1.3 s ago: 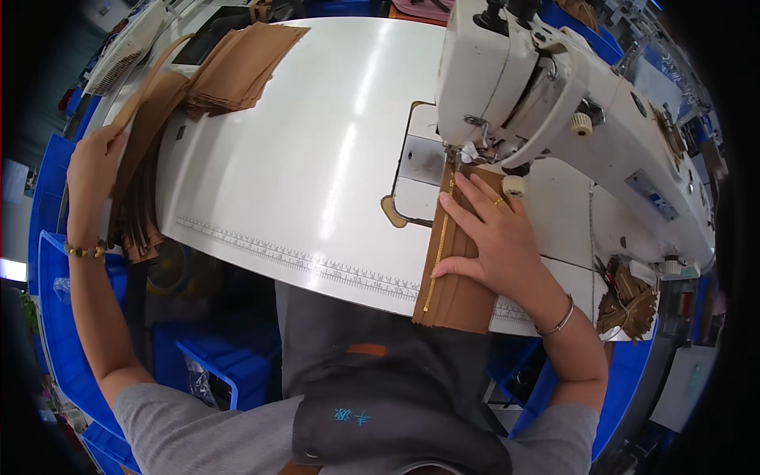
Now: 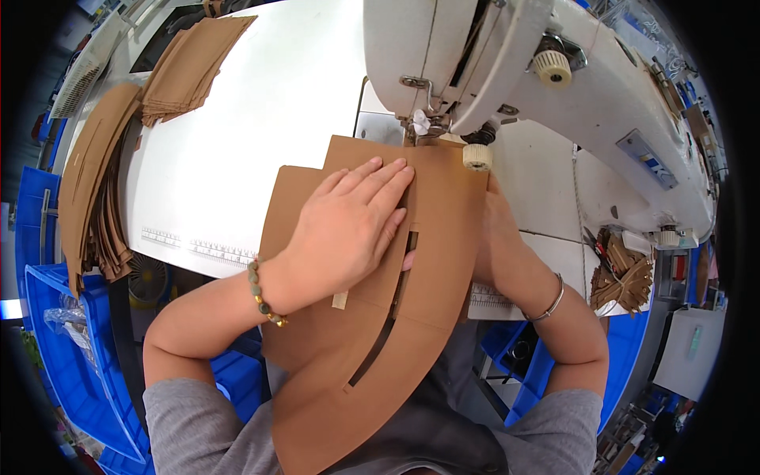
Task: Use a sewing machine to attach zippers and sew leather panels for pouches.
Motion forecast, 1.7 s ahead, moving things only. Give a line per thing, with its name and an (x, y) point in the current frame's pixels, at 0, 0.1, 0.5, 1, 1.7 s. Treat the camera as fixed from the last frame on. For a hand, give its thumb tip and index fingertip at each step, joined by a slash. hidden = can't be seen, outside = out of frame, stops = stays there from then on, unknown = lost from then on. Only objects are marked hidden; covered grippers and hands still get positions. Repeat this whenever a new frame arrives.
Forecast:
large brown leather panel with zipper slot: (370, 291) (366, 287) (367, 275) (372, 239) (368, 236)
left hand: (396, 221)/(403, 170) (392, 214)/(404, 168) (391, 200)/(404, 157) (393, 138)/(397, 111) (382, 192)/(403, 155)
right hand: (405, 253)/(413, 186) (410, 247)/(415, 187) (425, 238)/(418, 193) (404, 265)/(415, 185) (412, 249)/(414, 179)

